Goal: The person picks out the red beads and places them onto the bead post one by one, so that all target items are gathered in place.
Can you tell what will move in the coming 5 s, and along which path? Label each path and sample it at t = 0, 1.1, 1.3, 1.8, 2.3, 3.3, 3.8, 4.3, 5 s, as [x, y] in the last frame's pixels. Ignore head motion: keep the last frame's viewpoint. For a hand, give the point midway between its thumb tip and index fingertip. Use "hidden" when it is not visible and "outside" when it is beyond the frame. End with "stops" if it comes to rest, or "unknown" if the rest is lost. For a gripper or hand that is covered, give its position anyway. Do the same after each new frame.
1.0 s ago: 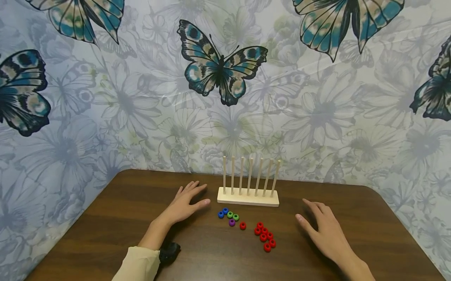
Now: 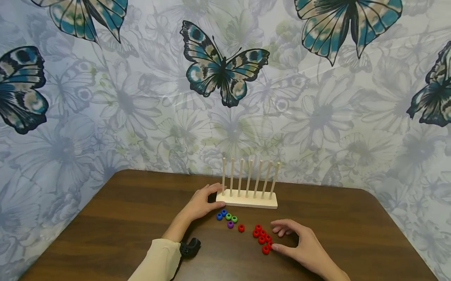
red bead: [270, 246] [272, 230] [276, 220] [275, 178] [271, 160] [265, 182] [261, 197] stops
right hand: [266, 234] [264, 230] [267, 220] [268, 180] [263, 160] [262, 164] [272, 169] [282, 187] [254, 215]

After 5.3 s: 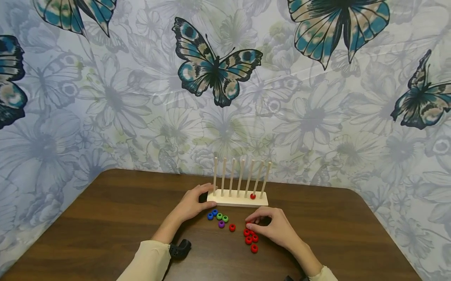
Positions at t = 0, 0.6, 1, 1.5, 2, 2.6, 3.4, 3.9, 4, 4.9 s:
red bead: [249, 226] [250, 223] [250, 220] [254, 209] [265, 176] [265, 157] [254, 194] stops
right hand: [241, 223] [241, 224] [242, 221] [246, 209] [257, 177] [257, 158] [260, 163] [275, 183] [274, 187] [228, 225]

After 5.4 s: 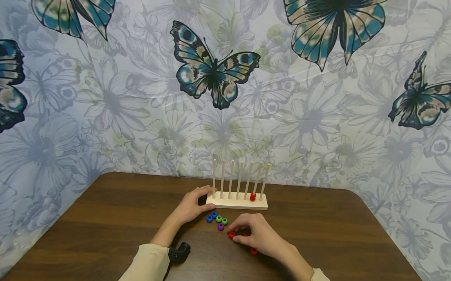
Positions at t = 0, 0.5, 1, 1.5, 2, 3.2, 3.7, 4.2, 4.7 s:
red bead: [232, 235] [239, 221] [253, 190] [263, 161] [261, 164] [254, 192] stops
right hand: [224, 236] [231, 221] [246, 191] [257, 161] [254, 164] [268, 189] [252, 219] [247, 234] [247, 231]

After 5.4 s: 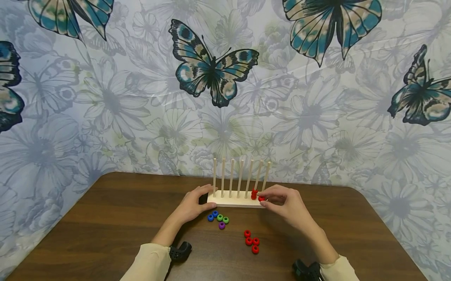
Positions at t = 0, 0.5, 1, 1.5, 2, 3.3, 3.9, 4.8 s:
red bead: [262, 199] [266, 160] [263, 158] [261, 160] [255, 186] stops
red bead: [247, 234] [247, 234] [247, 234] [247, 234] [247, 234] [247, 234] [246, 232] [260, 187]
right hand: [254, 199] [260, 161] [257, 159] [255, 160] [263, 161] [243, 226] [240, 231] [253, 185]

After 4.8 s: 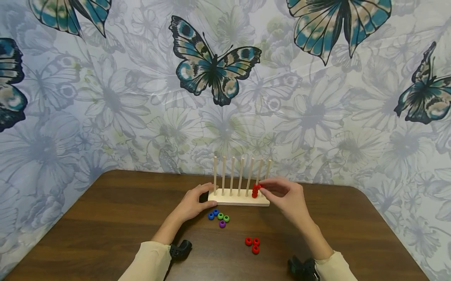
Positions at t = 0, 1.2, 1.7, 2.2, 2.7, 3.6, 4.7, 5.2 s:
red bead: [261, 187] [262, 159] [257, 183] stops
red bead: [256, 242] [256, 242] [256, 242] [256, 242] [256, 242] [255, 238] [262, 199] [266, 159]
right hand: [254, 187] [255, 159] [259, 161] [274, 174] [262, 192] [246, 235] [255, 199] [259, 160]

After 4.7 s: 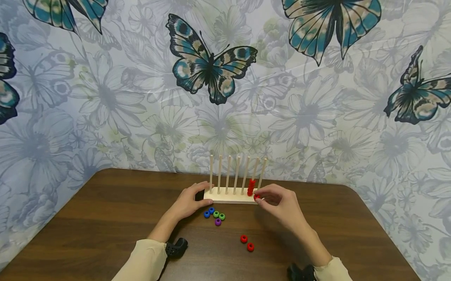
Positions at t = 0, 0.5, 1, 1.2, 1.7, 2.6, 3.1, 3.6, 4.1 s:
red bead: [257, 197] [261, 157] [258, 157] [258, 158] [257, 159] [253, 177] stops
right hand: [250, 197] [254, 158] [252, 157] [252, 158] [253, 159] [257, 162] [263, 181] [244, 221] [236, 239]

